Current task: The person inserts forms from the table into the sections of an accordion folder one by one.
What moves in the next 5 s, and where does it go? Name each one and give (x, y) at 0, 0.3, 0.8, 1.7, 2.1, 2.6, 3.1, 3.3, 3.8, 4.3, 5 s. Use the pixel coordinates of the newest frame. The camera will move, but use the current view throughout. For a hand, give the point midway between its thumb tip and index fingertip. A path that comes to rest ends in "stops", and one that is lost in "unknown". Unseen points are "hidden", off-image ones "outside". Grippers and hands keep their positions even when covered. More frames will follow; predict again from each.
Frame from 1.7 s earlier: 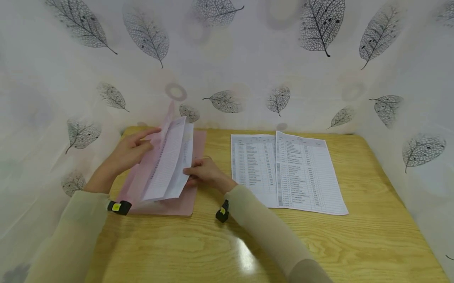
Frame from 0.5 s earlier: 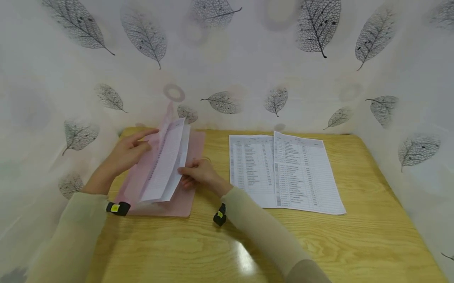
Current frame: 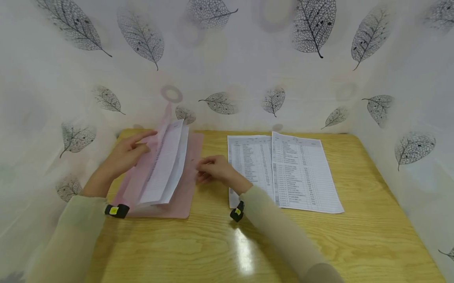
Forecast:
right hand: (197, 168) (222, 162) (257, 157) (295, 160) (311, 164) (327, 170) (340, 181) (340, 185) (338, 190) (337, 188) (332, 179)

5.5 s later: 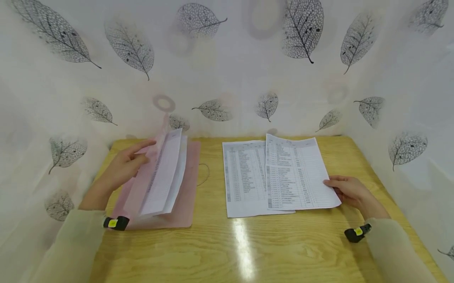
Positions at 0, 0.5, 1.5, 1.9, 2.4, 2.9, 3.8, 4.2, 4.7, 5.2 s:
white printed form: (297, 172) (294, 171) (288, 175) (281, 174) (268, 172) (256, 171) (225, 168) (219, 165) (224, 161) (219, 166)
right hand: (324, 180) (321, 180) (314, 184) (307, 186) (293, 185) (281, 182) (251, 178) (246, 174) (248, 170) (245, 173)

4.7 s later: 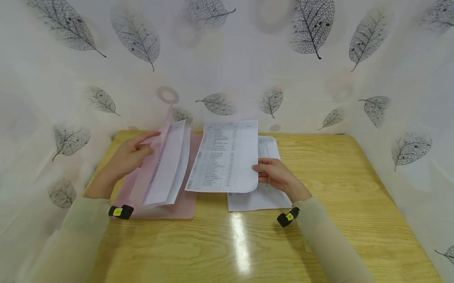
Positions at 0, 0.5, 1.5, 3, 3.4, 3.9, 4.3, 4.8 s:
white printed form: (226, 156) (221, 160) (219, 158) (203, 165) (199, 168) (197, 169) stops
right hand: (251, 166) (247, 168) (244, 168) (224, 174) (214, 177) (206, 179) (202, 178) (204, 175)

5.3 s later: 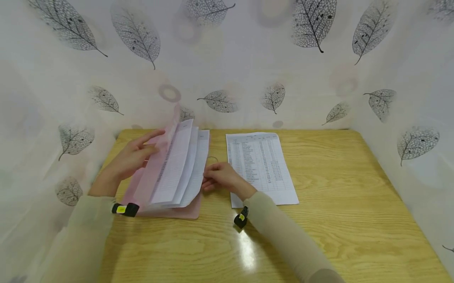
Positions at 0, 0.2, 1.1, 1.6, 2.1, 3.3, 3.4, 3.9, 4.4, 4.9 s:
right hand: (202, 174) (199, 175) (195, 176) (204, 172) (220, 167) (271, 142) (273, 141) (279, 140) (280, 145) (281, 144)

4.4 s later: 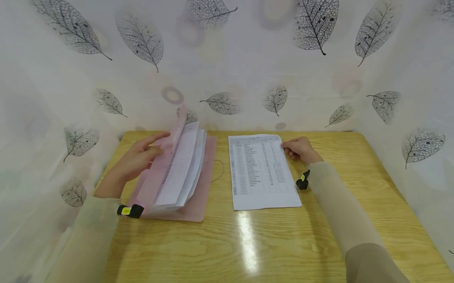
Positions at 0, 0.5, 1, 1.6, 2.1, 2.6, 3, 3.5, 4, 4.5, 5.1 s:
white printed form: (262, 170) (260, 171) (262, 170) (259, 169) (255, 169) (247, 166) (239, 164) (235, 164) (238, 164) (241, 160) (233, 163)
right hand: (282, 147) (283, 146) (284, 147) (281, 152) (278, 153) (272, 151) (266, 151) (261, 149) (264, 149) (268, 148) (260, 149)

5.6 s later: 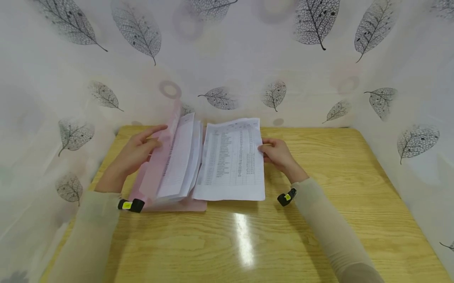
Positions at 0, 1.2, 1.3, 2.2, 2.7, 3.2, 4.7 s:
white printed form: (232, 160) (233, 160) (233, 158) (234, 159) (228, 159) (220, 161) (204, 168)
right hand: (258, 145) (259, 143) (259, 142) (260, 142) (253, 144) (243, 146) (209, 154)

